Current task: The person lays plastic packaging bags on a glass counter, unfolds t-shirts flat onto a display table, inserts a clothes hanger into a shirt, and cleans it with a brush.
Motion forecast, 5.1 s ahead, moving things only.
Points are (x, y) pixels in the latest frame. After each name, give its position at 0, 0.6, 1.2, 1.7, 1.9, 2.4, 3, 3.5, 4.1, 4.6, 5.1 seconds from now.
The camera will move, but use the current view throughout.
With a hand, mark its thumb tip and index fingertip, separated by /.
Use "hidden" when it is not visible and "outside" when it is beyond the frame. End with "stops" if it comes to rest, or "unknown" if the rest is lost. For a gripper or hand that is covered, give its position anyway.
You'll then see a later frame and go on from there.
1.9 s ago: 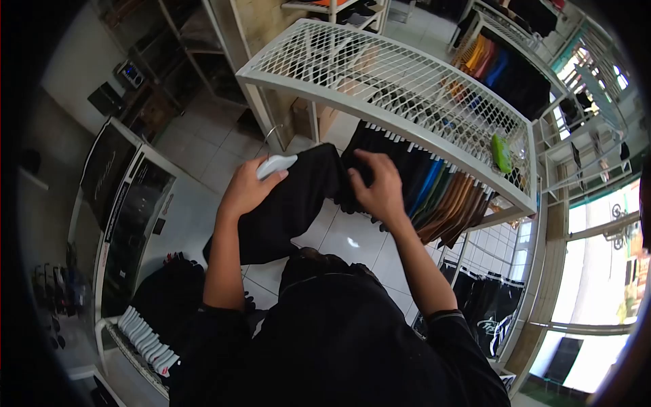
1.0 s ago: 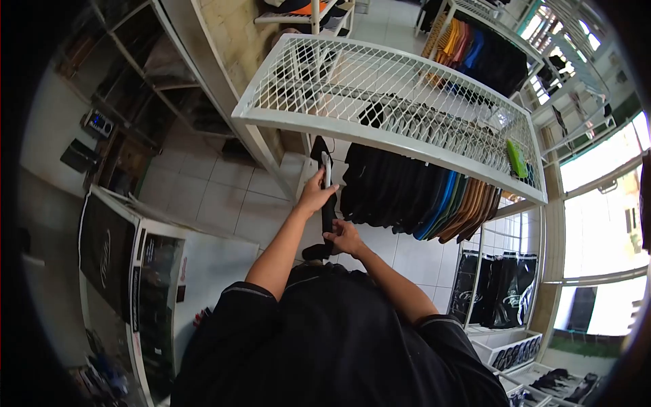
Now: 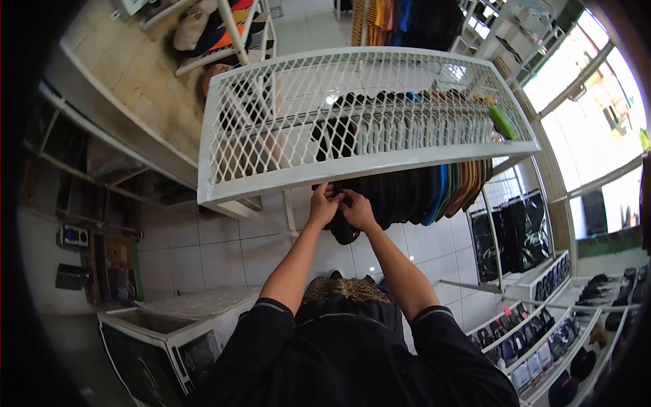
black t-shirt on white hanger: (335, 198) (361, 200) (364, 200) (364, 200) hidden hidden hidden hidden hidden hidden hidden
black Trslt plastic packaging bag: (488, 244) (488, 244) (488, 244) (488, 244) (488, 244) (485, 248) (487, 246) (538, 220) (569, 204) (401, 140) (355, 115)
left hand: (342, 194)/(332, 179) (364, 188)/(358, 171) (434, 247)/(436, 226) (499, 252)/(500, 245) (505, 251)/(507, 246) (484, 248)/(492, 242) (492, 252)/(489, 245) (515, 230)/(508, 221) (546, 223)/(545, 209) (377, 150)/(363, 128) (339, 179)/(296, 150)
right hand: (337, 205)/(343, 190) (373, 211)/(378, 192) (456, 273)/(463, 265) (510, 264)/(513, 262) (506, 260)/(507, 259) (500, 251)/(504, 248) (502, 242)/(503, 242) (543, 227)/(545, 225) (597, 229)/(596, 223) (460, 112)/(452, 108) (416, 120)/(422, 103)

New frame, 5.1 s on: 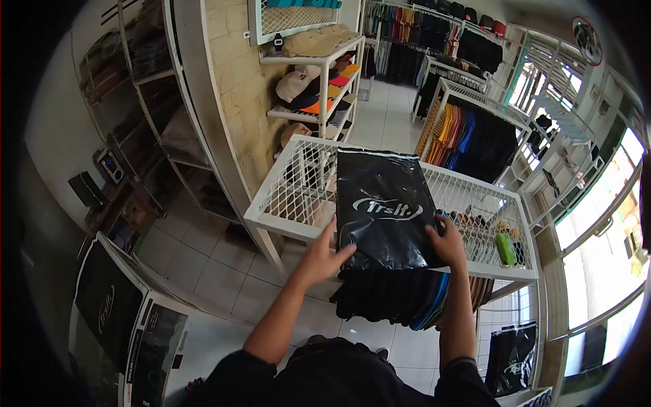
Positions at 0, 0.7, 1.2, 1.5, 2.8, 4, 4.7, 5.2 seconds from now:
black Trslt plastic packaging bag: (384, 211) (369, 208) (364, 201) (369, 200) (364, 198) (289, 204) (319, 213) (347, 218)
black t-shirt with tree stamp print: hidden hidden hidden hidden (443, 216) (430, 212) stops
left hand: (352, 249)/(332, 217) (313, 232)/(294, 213) (307, 226)/(302, 205) (300, 190)/(292, 177) (283, 197)/(284, 192) (237, 264)/(238, 255) (272, 257)/(277, 253) (308, 260)/(311, 260)
right hand: (428, 228)/(438, 217) (411, 231)/(418, 220) (426, 215)/(436, 214) (426, 214)/(429, 227) (478, 222)/(490, 219) (344, 178)/(357, 167) (379, 223)/(387, 209) (406, 222)/(421, 212)

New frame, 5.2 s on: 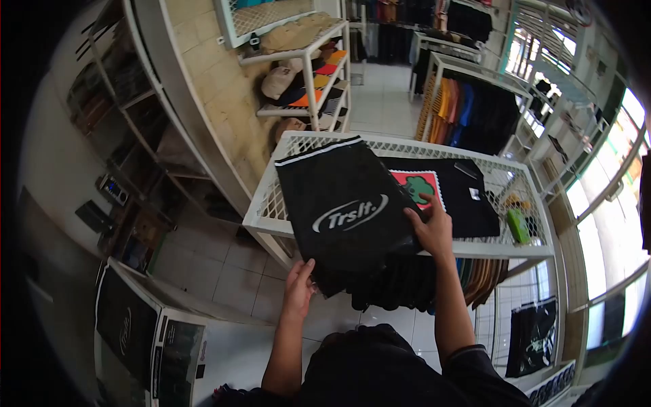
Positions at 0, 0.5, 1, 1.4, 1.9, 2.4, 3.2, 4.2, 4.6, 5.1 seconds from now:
black Trslt plastic packaging bag: (346, 212) (360, 216) (332, 224) (274, 243) (139, 293) (115, 320) (123, 326) (112, 327) stops
left hand: (310, 260)/(313, 259) (330, 254)/(327, 247) (288, 239)/(298, 248) (239, 257)/(250, 260) (117, 310)/(120, 302) (99, 334)/(104, 333) (114, 344)/(114, 350) (122, 366)/(116, 364) (138, 363)/(130, 362) (134, 367)/(127, 368)
right hand: (407, 210)/(422, 197) (402, 202)/(417, 187) (374, 198)/(388, 196) (315, 205)/(328, 215) (150, 238)/(156, 241) (104, 272)/(111, 271) (124, 294)/(124, 274) (128, 331)/(120, 310) (138, 345)/(129, 325) (141, 326)/(132, 305)

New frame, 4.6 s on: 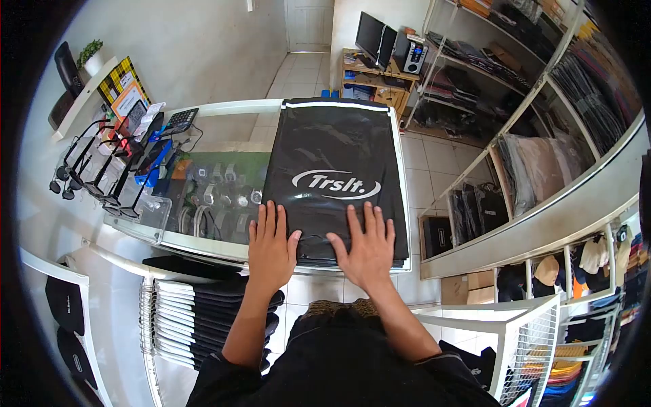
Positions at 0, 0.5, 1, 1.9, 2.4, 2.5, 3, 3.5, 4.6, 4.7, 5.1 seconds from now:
black t-shirt with tree stamp print: outside outside outside outside outside outside outside outside (516, 404) (506, 399) outside
left hand: (294, 233)/(281, 209) (284, 229)/(267, 208) (310, 243)/(306, 223) outside outside outside outside outside (573, 377)/(569, 377) (558, 380)/(557, 366) outside
right hand: (331, 235)/(353, 208) (368, 238)/(391, 213) (392, 249)/(412, 229) outside outside outside outside outside unknown

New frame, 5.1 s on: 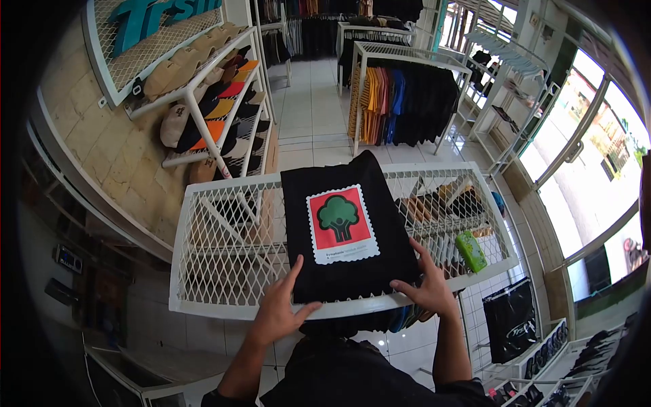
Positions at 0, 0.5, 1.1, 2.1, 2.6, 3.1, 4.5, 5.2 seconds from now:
black t-shirt with tree stamp print: (344, 229) (332, 216) (338, 240) (343, 274) (341, 276) (346, 273) (345, 259) (356, 267)
green brush: (470, 251) (470, 251) (470, 251) (470, 251) (470, 251) (470, 251) (467, 249) (497, 240)
left hand: (318, 299)/(297, 253) (290, 236)/(268, 209) (275, 256)/(262, 225) (308, 328)/(283, 299) (308, 347)/(291, 313) (342, 331)/(328, 309) (404, 218)/(394, 209) (436, 240)/(428, 233)
right hand: (394, 281)/(413, 239) (384, 221)/(398, 205) (415, 239)/(420, 219) (388, 309)/(414, 284) (396, 313)/(413, 291) (395, 314)/(413, 302) (466, 264)/(478, 247) (470, 287)/(476, 280)

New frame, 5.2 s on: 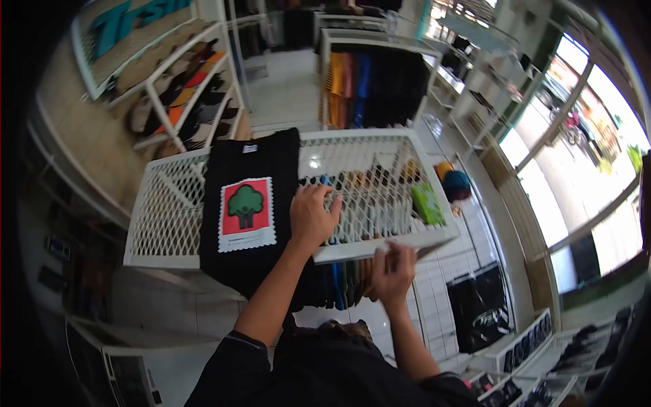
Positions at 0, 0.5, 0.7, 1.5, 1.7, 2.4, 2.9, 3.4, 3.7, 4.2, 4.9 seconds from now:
black t-shirt with tree stamp print: (252, 219) (246, 221) (245, 215) (237, 218) (249, 215) (254, 216) (246, 201) (245, 200) (240, 199) (241, 203) (242, 214)
left hand: (339, 198)/(330, 191) (297, 165)/(284, 161) (294, 164)/(288, 159) (261, 157)/(260, 158) (260, 159)/(258, 160) (211, 153)/(202, 150) (192, 133)/(189, 133) (205, 173)/(196, 167) (194, 254)/(185, 260) (198, 275)/(192, 282) (182, 275)/(185, 287)
right hand: (381, 252)/(389, 244) (302, 275)/(321, 267) (291, 274)/(316, 266) (254, 247)/(258, 241) (288, 164)/(292, 161) (281, 143)/(290, 144) (313, 108)/(314, 112) (302, 133)/(309, 127) (291, 232)/(295, 233) (275, 232)/(281, 236) (316, 209)/(311, 207)

